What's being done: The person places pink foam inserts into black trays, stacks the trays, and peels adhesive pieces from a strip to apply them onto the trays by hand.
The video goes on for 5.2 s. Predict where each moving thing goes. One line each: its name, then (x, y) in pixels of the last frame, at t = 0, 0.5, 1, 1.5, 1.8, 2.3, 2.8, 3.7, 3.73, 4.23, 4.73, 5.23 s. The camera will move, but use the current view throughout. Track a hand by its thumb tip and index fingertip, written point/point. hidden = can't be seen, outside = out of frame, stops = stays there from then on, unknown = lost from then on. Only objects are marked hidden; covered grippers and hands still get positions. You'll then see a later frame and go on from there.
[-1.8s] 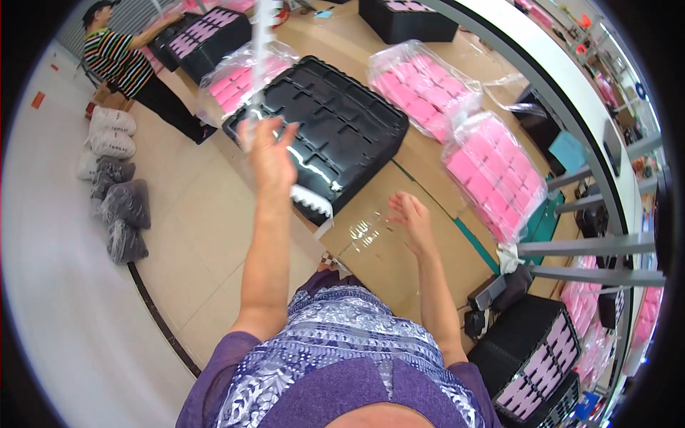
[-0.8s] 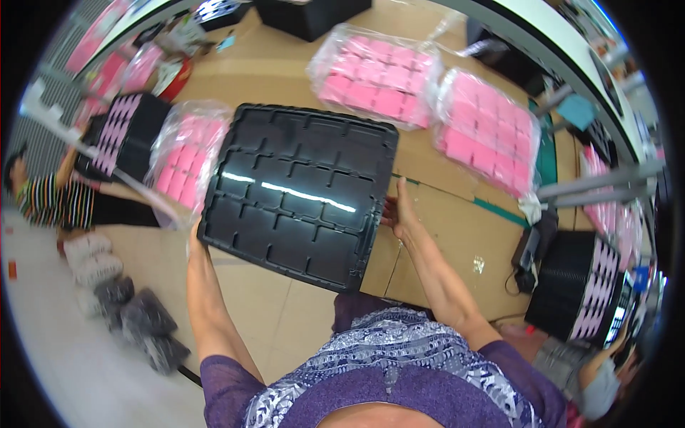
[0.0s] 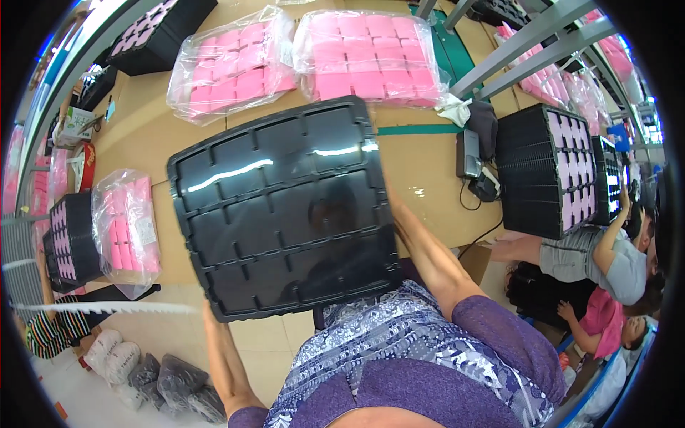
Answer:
stack of black plastic trays: (284, 210) (358, 182) (376, 176) (370, 180) stops
long white notched adhesive strip: (107, 307) (113, 243) (136, 234) (170, 218) (156, 226) (200, 192) (191, 200) (187, 184) (186, 182) (192, 180) (189, 184) (201, 174)
small white-backed adhesive piece: hidden hidden hidden hidden hidden (278, 229) (283, 228) (303, 132) (303, 132) (302, 133) (297, 133) hidden
left hand: (221, 280)/(232, 276) (271, 234)/(283, 231) (271, 293)/(275, 278) (243, 258)/(251, 250) (211, 230)/(230, 217) (272, 234)/(271, 226) (276, 220)/(274, 227) (298, 214)/(301, 217) (299, 214)/(301, 217) (303, 213)/(306, 215) (299, 212)/(303, 215) (296, 209)/(294, 201)
right hand: (368, 158)/(351, 166) (452, 159)/(441, 162) (472, 140)/(465, 141) (301, 244)/(289, 233) (288, 268)/(277, 266) (290, 231)/(288, 231) (292, 229)/(296, 225) (305, 129)/(314, 126) (307, 129)/(315, 127) (307, 133)/(312, 127) (303, 131)/(309, 126) (312, 179)/(311, 189)

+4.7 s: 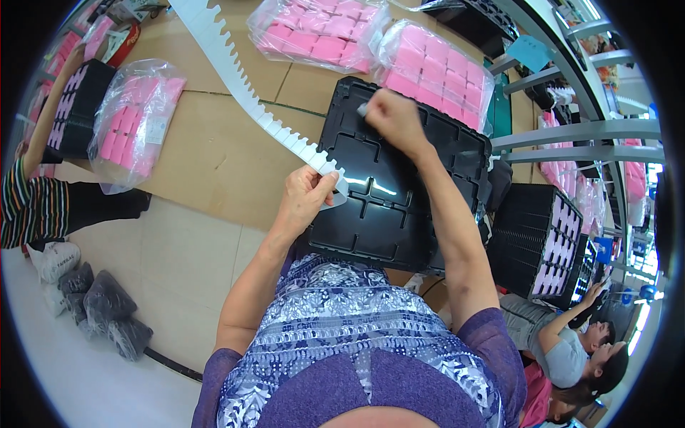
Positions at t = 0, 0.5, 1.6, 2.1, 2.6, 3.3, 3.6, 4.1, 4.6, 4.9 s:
long white notched adhesive strip: (246, 98) (275, 93) (343, 88) (334, 84) (475, 76) (364, 98) (366, 101) (389, 63) (372, 156) (407, 129)
left hand: (337, 175)/(337, 179) (345, 169)/(345, 161) (390, 208)/(392, 218) (397, 174)/(402, 184) (485, 208)/(487, 200) (457, 154)/(458, 153) (449, 148)/(451, 149) (463, 145)/(461, 143) (433, 203)/(429, 199) (446, 207)/(443, 204)
right hand: (369, 110)/(375, 109) (367, 152)/(361, 159) (474, 156)/(474, 160) (484, 162)/(483, 167) (452, 188)/(423, 203) (472, 158)/(478, 166) (459, 157)/(467, 150) (470, 142)/(477, 149) (466, 217)/(454, 224) (448, 209)/(444, 207)

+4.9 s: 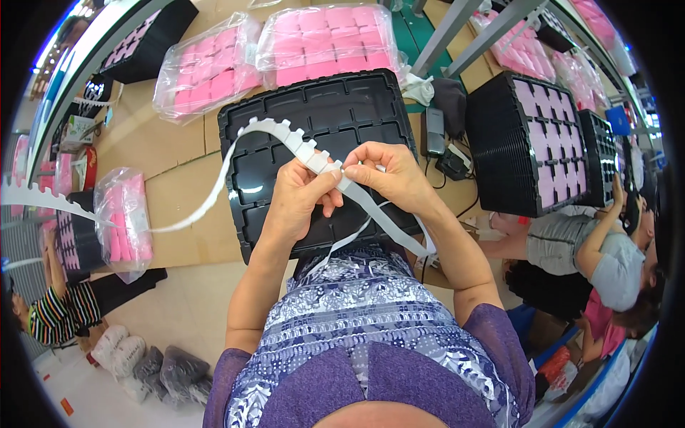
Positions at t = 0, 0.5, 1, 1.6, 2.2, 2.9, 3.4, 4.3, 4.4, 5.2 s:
long white notched adhesive strip: (252, 128) (231, 126) (237, 147) (161, 187) (252, 184) (251, 137) (253, 136) (183, 172) (173, 174) (235, 156)
small white-backed adhesive piece: (338, 166) (336, 202) (414, 228) (398, 200) (395, 200) (469, 232) hidden hidden hidden hidden
left hand: (338, 171)/(337, 169) (331, 190)/(334, 195) (330, 198)/(332, 195) (211, 223)/(219, 221) (317, 216)/(323, 214) (315, 209)/(318, 199) (328, 207)/(328, 198) (207, 253)/(208, 245) (191, 256)/(192, 248) (253, 220)/(241, 201)
right hand: (348, 170)/(349, 169) (351, 209)/(356, 215) (386, 213)/(391, 211) (400, 199)/(410, 200) (401, 196)/(406, 195) (473, 234)/(473, 240) (442, 215)/(442, 223) (297, 215)/(300, 215) (288, 223)/(291, 220) (283, 227)/(283, 226)

